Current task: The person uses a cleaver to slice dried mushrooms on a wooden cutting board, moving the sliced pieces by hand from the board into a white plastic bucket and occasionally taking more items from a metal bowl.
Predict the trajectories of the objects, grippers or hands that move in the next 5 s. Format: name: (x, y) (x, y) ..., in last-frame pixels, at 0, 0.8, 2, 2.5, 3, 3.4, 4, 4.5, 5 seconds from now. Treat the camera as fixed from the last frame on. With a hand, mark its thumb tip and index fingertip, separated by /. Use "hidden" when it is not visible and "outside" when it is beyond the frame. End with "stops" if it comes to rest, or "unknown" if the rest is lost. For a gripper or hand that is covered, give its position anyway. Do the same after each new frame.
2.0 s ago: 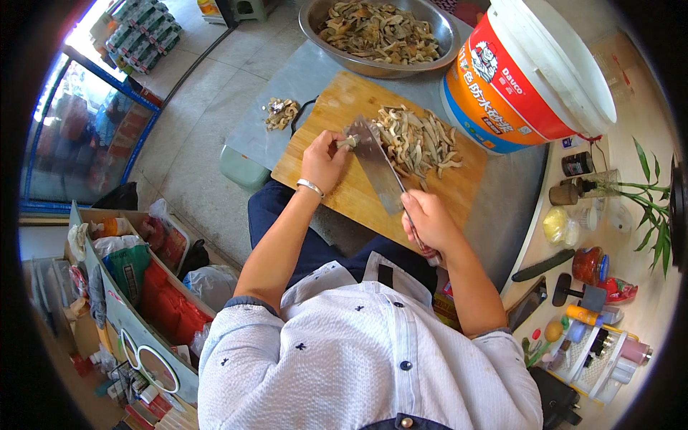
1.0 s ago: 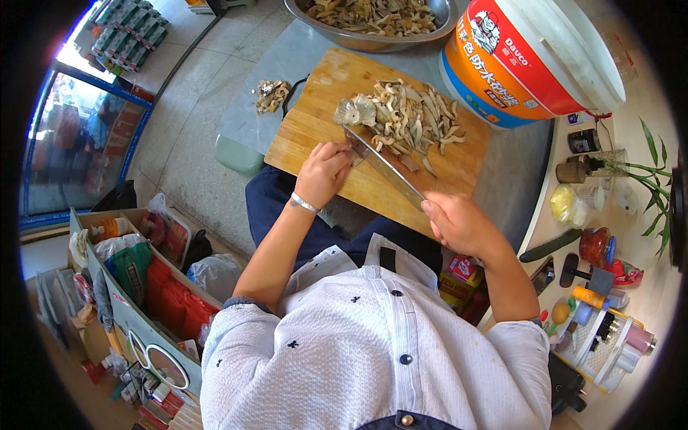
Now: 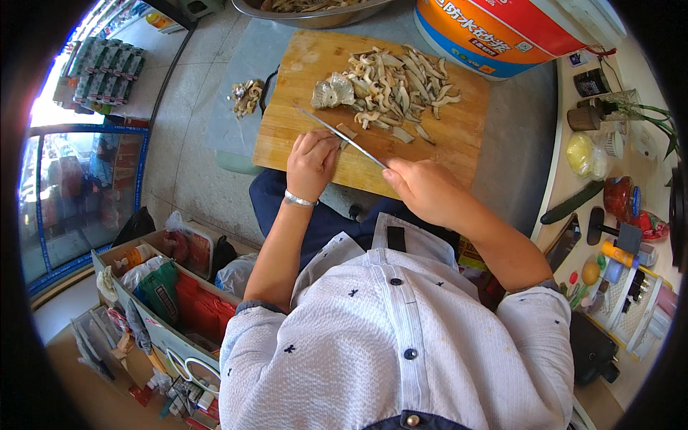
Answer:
steel cleaver with dark red handle: (357, 147) (365, 153) (367, 122) (378, 176) (400, 136) (429, 112) (408, 131) (407, 137) (407, 138)
large brown mushroom cap with pale underside: (333, 92) (333, 92) (333, 92) (295, 76) (320, 121) (324, 133) (316, 117) (317, 119) (312, 130)
left hand: (335, 146)/(335, 141) (333, 146)/(334, 142) (332, 134)/(331, 128) (295, 84)/(299, 69) (302, 126)/(301, 119) (318, 131)/(317, 120) (338, 142)/(343, 130) (345, 150)/(353, 139) (361, 140)/(352, 124)
right hand: (386, 174)/(398, 181) (400, 181)/(413, 194) (402, 150)/(408, 174) (418, 193)/(415, 188) (430, 152)/(436, 174) (463, 147)/(463, 173) (452, 161)/(461, 186) (443, 161)/(454, 187) (442, 162)/(452, 187)

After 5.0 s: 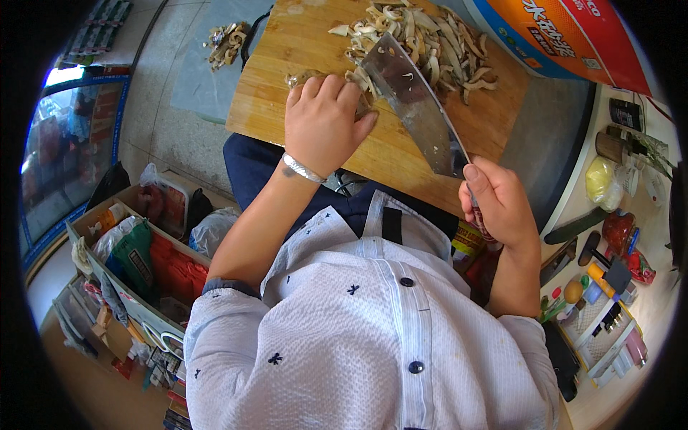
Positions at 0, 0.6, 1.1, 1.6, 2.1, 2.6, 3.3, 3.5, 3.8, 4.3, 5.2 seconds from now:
steel cleaver with dark red handle: (428, 123) (426, 126) (431, 127) (426, 121) (475, 77) (455, 65) (452, 62) (469, 58) (483, 55) (476, 47) (410, 147)
short cream mushroom stem piece: (363, 105) (357, 84) (375, 112) (373, 107) (395, 116) (424, 143) (422, 143) (422, 140) (425, 140) (423, 133) hidden
left hand: (366, 111)/(358, 90) (328, 92)/(353, 70) (340, 125)/(369, 87) (354, 106)/(365, 101) (381, 114)/(390, 113) (407, 149)/(405, 129) (407, 143)/(406, 135) (394, 130)/(400, 135) (359, 101)/(374, 117) (366, 95)/(385, 100) (197, 57)/(197, 49)
right hand: (466, 165)/(469, 194) (465, 167)/(465, 193) (464, 166)/(465, 195) (462, 164)/(465, 190) (463, 173)/(474, 141) (439, 144)/(454, 97) (424, 146)/(449, 86) (434, 143)/(458, 87) (442, 143)/(464, 103) (442, 133)/(456, 97) (450, 199)/(454, 206)

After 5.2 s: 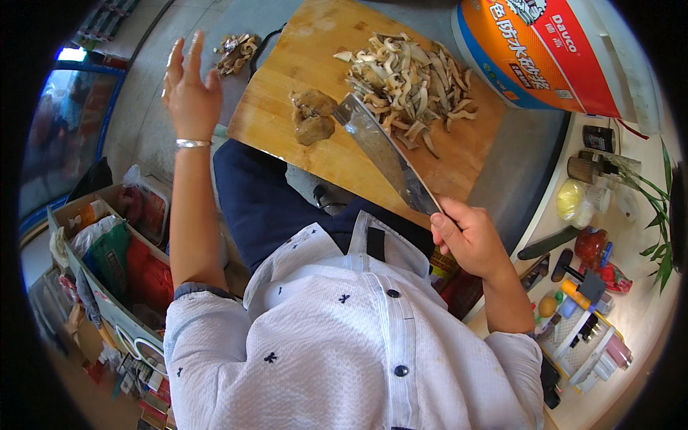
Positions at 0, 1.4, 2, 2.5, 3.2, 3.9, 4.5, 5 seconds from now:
steel cleaver with dark red handle: (398, 167) (381, 147) (373, 125) (368, 129) (355, 119) (369, 125) (365, 131) (366, 132)
large brown mushroom cap with pale underside: (314, 116) (329, 122) (330, 120) (327, 122) (325, 128) (317, 132) (332, 128) (331, 129)
left hand: (208, 60)/(209, 52) (320, 127)/(330, 113) (326, 130)/(335, 118) (324, 125)/(335, 112) (319, 123)/(326, 115) (295, 136)/(303, 120) (323, 125)/(329, 115) (321, 126)/(329, 117)
right hand: (432, 214)/(435, 222) (413, 198)/(413, 179) (399, 173)/(401, 153) (404, 176)/(402, 158) (388, 160)/(386, 149) (405, 166)/(407, 168) (415, 173)/(409, 156) (409, 171)/(405, 162)

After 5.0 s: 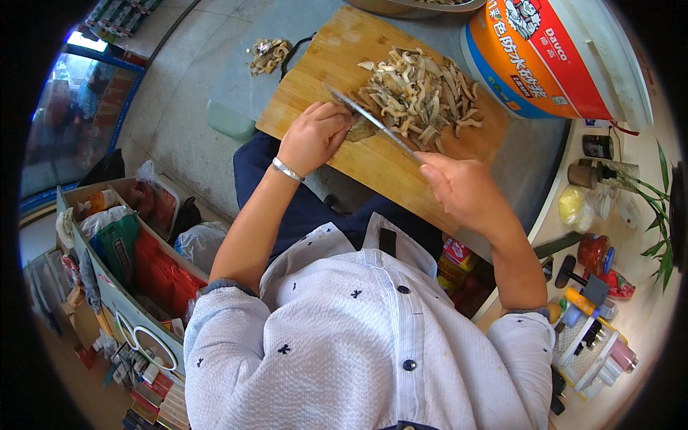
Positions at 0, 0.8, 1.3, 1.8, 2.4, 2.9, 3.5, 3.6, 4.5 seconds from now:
steel cleaver with dark red handle: (387, 132) (388, 125) (385, 130) (382, 134) (374, 121) (370, 110) (460, 106) (469, 110) (422, 127)
large brown mushroom cap with pale underside: (358, 126) (357, 126) (358, 125) (358, 126) (354, 128) (352, 126) (382, 113) hidden hidden
left hand: (344, 128)/(352, 120) (343, 130)/(349, 123) (344, 127)/(347, 122) (344, 128)/(346, 124) (345, 128)/(346, 124) (346, 127)/(347, 123) (372, 109)/(370, 84) (368, 96)/(375, 73) outside
right hand: (424, 166)/(419, 161) (424, 159)/(418, 158) (423, 162)/(422, 167) (420, 161)/(425, 172) (403, 144)/(406, 164) (398, 131)/(397, 152) (495, 142)/(477, 161) (493, 154)/(478, 173) (447, 162)/(448, 167)

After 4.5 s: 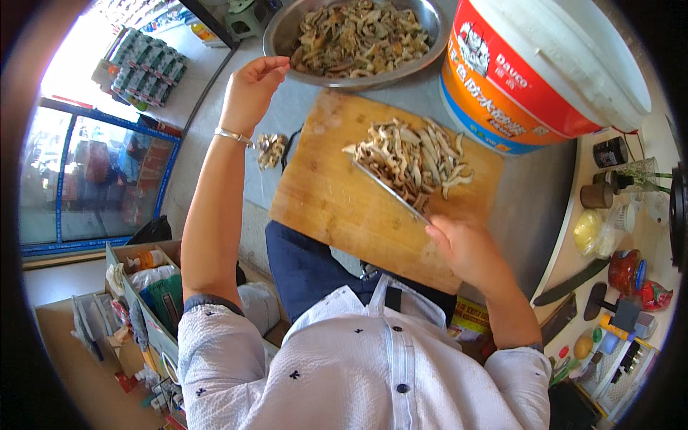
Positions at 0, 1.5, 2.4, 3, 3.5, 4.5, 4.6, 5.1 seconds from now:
steel cleaver with dark red handle: (402, 200) (407, 213) (396, 211) (379, 195) (375, 210) (366, 206) (371, 197) (382, 191)
left hand: (282, 69)/(288, 62) (323, 119)/(314, 117) (331, 201)/(338, 189) (345, 208)/(354, 197) (345, 206)/(351, 198) (347, 209)/(348, 205) stops
right hand: (428, 230)/(435, 232) (434, 240)/(438, 258) (425, 249)/(424, 239) (407, 224)/(406, 209) (407, 235)/(407, 226) (394, 227)/(401, 232) (394, 227)/(403, 234) (406, 222)/(413, 243)

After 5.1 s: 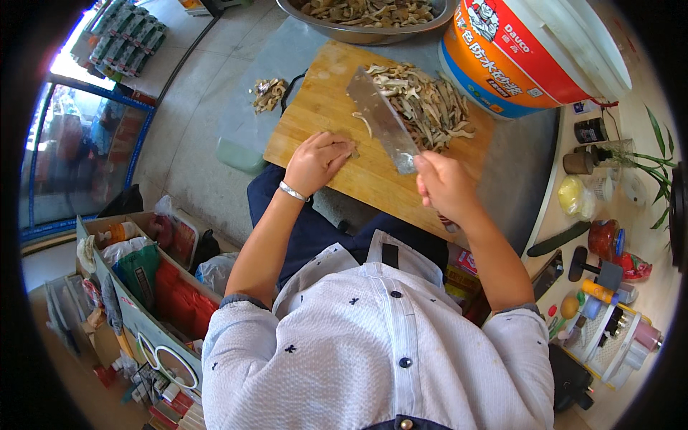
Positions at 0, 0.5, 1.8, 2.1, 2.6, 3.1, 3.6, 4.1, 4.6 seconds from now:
steel cleaver with dark red handle: (391, 131) (413, 148) (406, 154) (411, 157) (415, 149) (413, 158) (415, 148) (398, 161) (382, 172)
narrow tan mushroom piece: hidden hidden hidden hidden hidden (374, 0) (364, 12) (346, 121) (345, 125)
left hand: (344, 152)/(347, 146) (300, 10)/(304, 4) outside outside outside outside (357, 4)/(356, 8) (346, 136)/(339, 125) (345, 145)/(336, 138)
right hand: (414, 161)/(419, 183) (433, 181)/(439, 190) (435, 183)/(442, 193) (434, 186)/(441, 197) (438, 183)/(439, 196) (439, 186)/(443, 200) (444, 175)/(449, 197) (426, 195)/(425, 214) (404, 208)/(408, 208)

